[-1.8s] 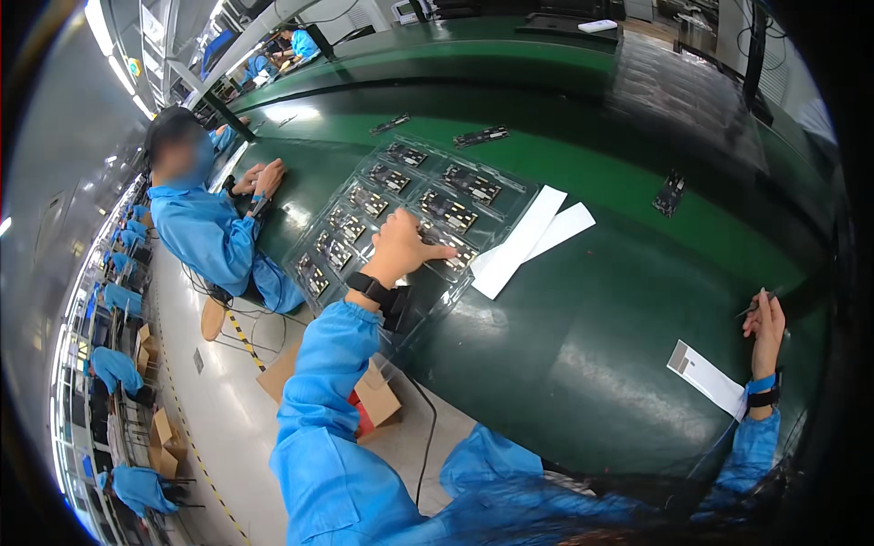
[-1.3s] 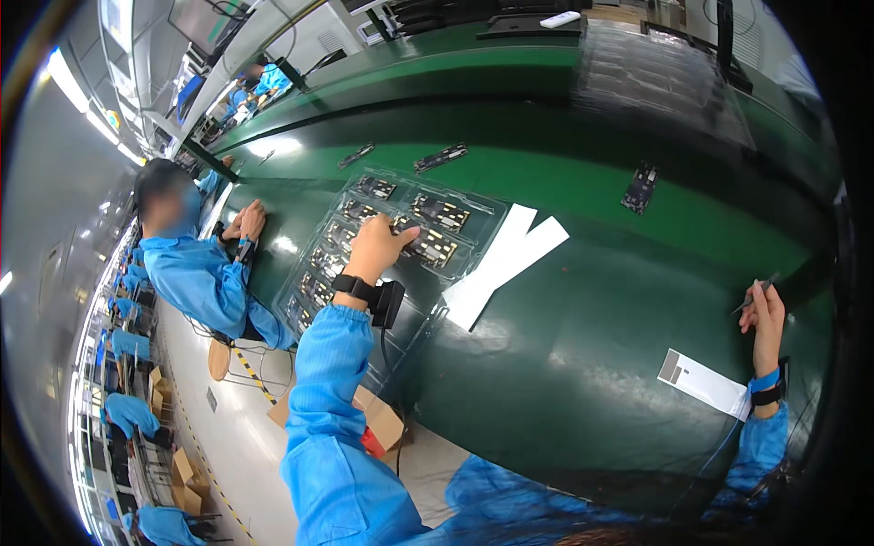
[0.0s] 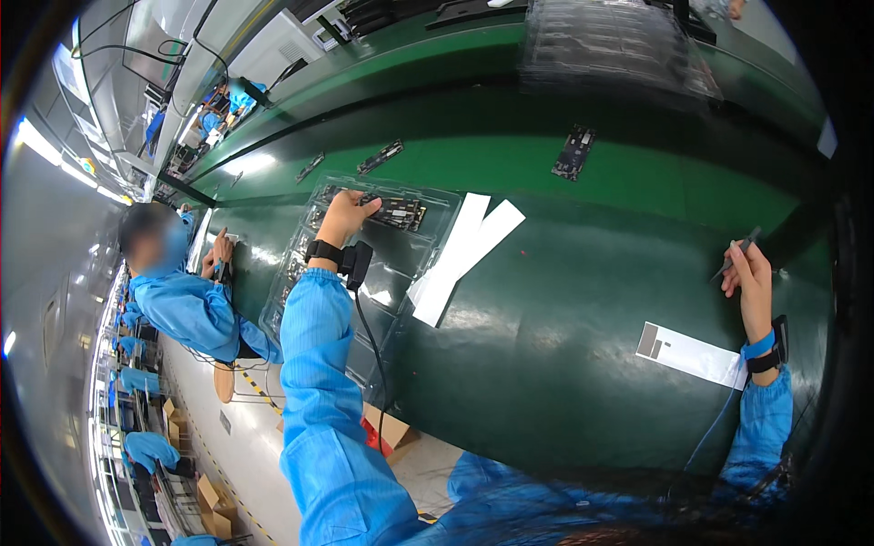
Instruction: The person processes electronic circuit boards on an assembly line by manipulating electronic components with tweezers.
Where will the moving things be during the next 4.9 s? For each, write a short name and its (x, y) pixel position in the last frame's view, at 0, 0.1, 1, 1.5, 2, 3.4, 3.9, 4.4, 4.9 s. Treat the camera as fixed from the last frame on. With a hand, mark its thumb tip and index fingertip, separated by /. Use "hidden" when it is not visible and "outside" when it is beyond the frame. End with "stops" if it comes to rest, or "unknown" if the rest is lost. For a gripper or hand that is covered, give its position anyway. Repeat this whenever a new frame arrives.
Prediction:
black tweezers: (737, 253) (737, 253) (732, 252) (739, 251) (700, 344) (654, 392) (776, 307) (754, 304) (718, 337)
black circuit board: (391, 212) (391, 210) (407, 217) (538, 197) (626, 286) (679, 323) stops
black circuit board: (393, 213) (394, 212) (410, 219) (542, 194) (634, 287) (682, 295) stops
black circuit board: (397, 214) (397, 214) (413, 224) (548, 202) (678, 301) (692, 265) (677, 261) stops
left hand: (382, 199)/(363, 193) (380, 212)/(362, 205) (391, 206)/(373, 200) (501, 183)/(488, 169) (604, 281)/(593, 259) (667, 297)/(684, 261) (655, 428)/(677, 378) (670, 410)/(692, 349) (654, 459)/(685, 404)
right hand: (735, 244)/(729, 257) (733, 245)/(727, 257) (730, 244)/(722, 256) (737, 241)/(729, 253) (691, 348)/(679, 351) (640, 406)/(637, 400) (782, 303)/(763, 296) (760, 299)/(745, 295) (701, 351)/(704, 337)

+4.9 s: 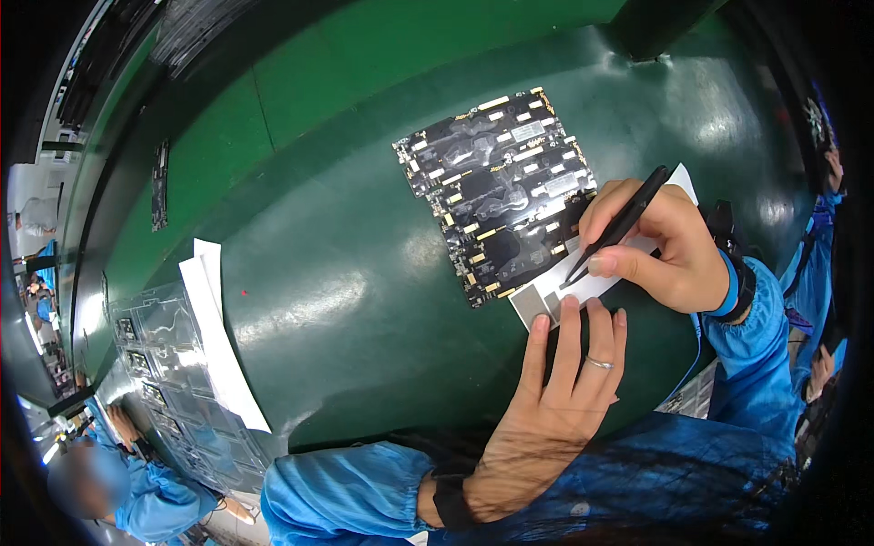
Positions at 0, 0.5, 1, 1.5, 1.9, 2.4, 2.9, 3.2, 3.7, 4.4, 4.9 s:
black tweezers: (617, 225) (655, 138) (623, 140) (635, 156) (616, 247) (606, 259) (597, 153) (590, 152) (591, 158) (615, 257) (635, 163)
left hand: (604, 397)/(607, 323) (596, 401)/(602, 325) (604, 363)/(590, 278) (616, 355)/(591, 254) (610, 403)/(607, 337) (610, 380)/(613, 323) (612, 347)/(591, 279) (607, 335)/(580, 273) (604, 336)/(583, 256) (611, 395)/(608, 337) (622, 380)/(616, 309)
right hand: (595, 263)/(590, 236) (637, 162)/(627, 149) (611, 163)/(602, 152) (624, 174)/(613, 152) (595, 288)/(589, 263) (579, 296)/(575, 273) (585, 174)/(576, 162) (573, 176)/(563, 163) (581, 191)/(571, 171) (588, 298)/(585, 277) (621, 186)/(610, 173)

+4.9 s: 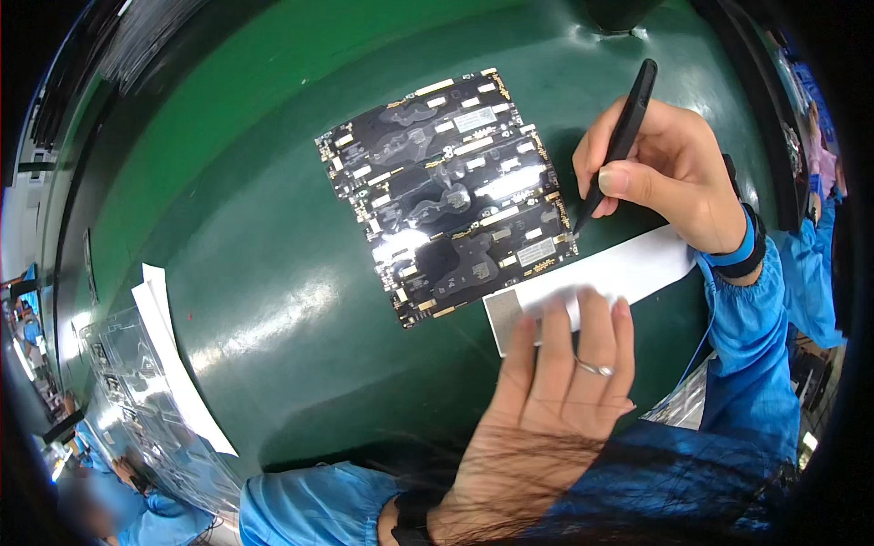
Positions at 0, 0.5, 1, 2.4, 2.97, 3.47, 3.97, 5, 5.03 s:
black tweezers: (619, 145) (607, 144) (641, 145) (636, 90) (639, 71) (655, 70) (581, 252) (627, 114) (624, 113)
black circuit board: (478, 265) (478, 265) (478, 265) (542, 276) (523, 263) (196, 81) stops
black circuit board: (455, 195) (455, 195) (455, 195) (469, 233) (500, 201) stops
left hand: (608, 393)/(599, 315) (605, 381)/(586, 290) (606, 367)/(583, 274) (492, 393)/(499, 333) (461, 321)/(463, 228) (602, 434)/(620, 354) (586, 393)/(593, 325) (574, 374)/(559, 281) (571, 365)/(536, 259)
right hand: (601, 173)/(588, 158) (592, 181)/(580, 167) (620, 181)/(606, 153) (620, 115)/(596, 85) (623, 84)/(597, 59) (645, 75)/(616, 54) (567, 279)/(543, 251) (620, 128)/(598, 118) (618, 123)/(595, 113)

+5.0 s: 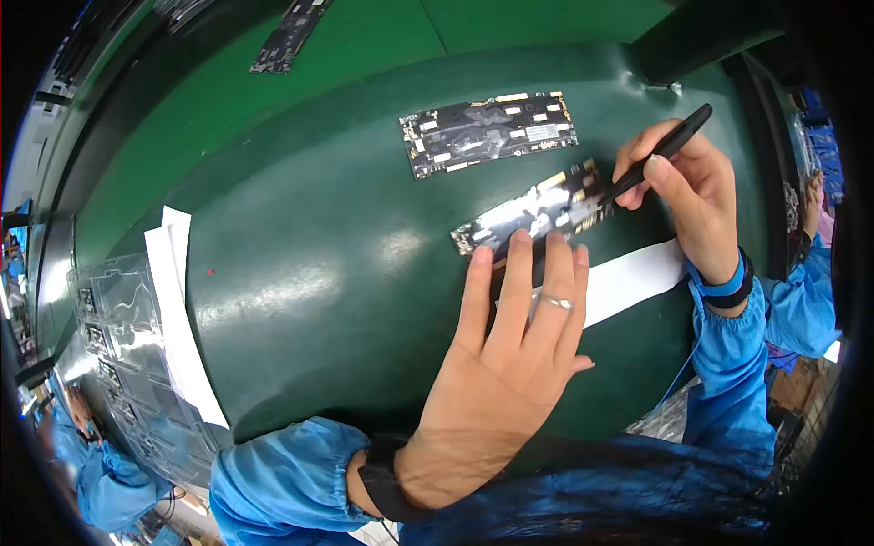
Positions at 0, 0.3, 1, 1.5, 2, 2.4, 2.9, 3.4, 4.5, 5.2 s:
black tweezers: (655, 154) (624, 163) (629, 162) (693, 258) (674, 328) (657, 356) (650, 369) (650, 381) (651, 304) (637, 305)
black circuit board: (530, 214) (526, 245) (523, 249) (543, 246) (531, 239) stops
left hand: (580, 362)/(566, 263) (573, 371)/(555, 272) (567, 372)/(552, 270) (546, 261)/(556, 226) (559, 298)/(564, 282) (533, 319)/(544, 304) (525, 335)/(538, 324) (525, 345)/(534, 335) (563, 308)/(594, 294) (553, 310)/(555, 278)
right hand: (650, 161)/(632, 151) (608, 181)/(595, 172) (613, 176)/(598, 167) (660, 291)/(676, 247) (621, 349)/(638, 319) (606, 371)/(621, 346) (602, 377)/(613, 356) (609, 376)/(609, 367) (620, 318)/(611, 288) (610, 314)/(600, 287)

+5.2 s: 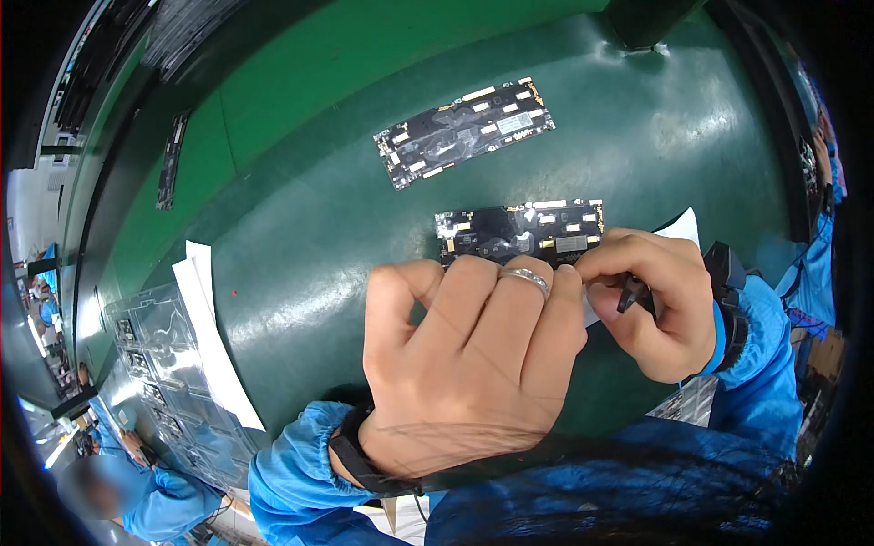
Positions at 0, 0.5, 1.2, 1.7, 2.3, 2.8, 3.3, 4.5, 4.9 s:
black tweezers: (634, 293) (638, 298) (643, 291) (642, 301) (626, 331) (645, 294) (642, 298) (656, 310) (662, 294)
left hand: (539, 306)/(535, 275) (550, 296)/(560, 283) (542, 286)/(560, 280) (549, 303)/(564, 288) (555, 304)/(551, 289) (533, 287)/(550, 276) (546, 313)/(551, 284) (561, 292)/(568, 268) (503, 214)/(497, 207)
right hand: (607, 304)/(590, 278) (607, 302)/(598, 283) (614, 306)/(600, 281) (614, 306)/(604, 285) (583, 326)/(591, 298) (610, 303)/(595, 284) (607, 308)/(597, 290) (608, 294)/(605, 281) (606, 276)/(603, 266)

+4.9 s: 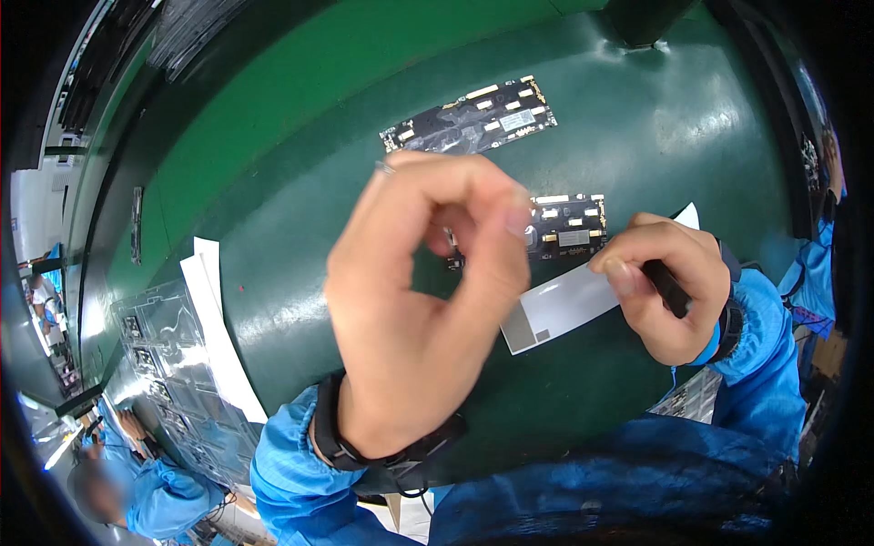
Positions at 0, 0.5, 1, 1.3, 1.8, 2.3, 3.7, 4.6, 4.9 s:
black tweezers: (664, 285) (667, 272) (664, 273) (669, 268) (661, 280) (651, 292) (668, 245) (710, 199) (692, 217)
left hand: (507, 207)/(501, 201) (572, 281)/(575, 263) (571, 283)/(570, 267) (540, 248)/(530, 241) (571, 283)/(567, 266) (563, 282)/(564, 269) (573, 295)/(595, 264) (467, 179)/(536, 164) (460, 175)/(542, 173)
right hand: (609, 269)/(605, 258) (609, 286)/(604, 265) (604, 290)/(605, 274) (610, 280)/(611, 264) (604, 295)/(602, 273) (618, 296)/(606, 277) (625, 269)/(602, 258) (729, 199)/(646, 193) (727, 255)/(668, 177)

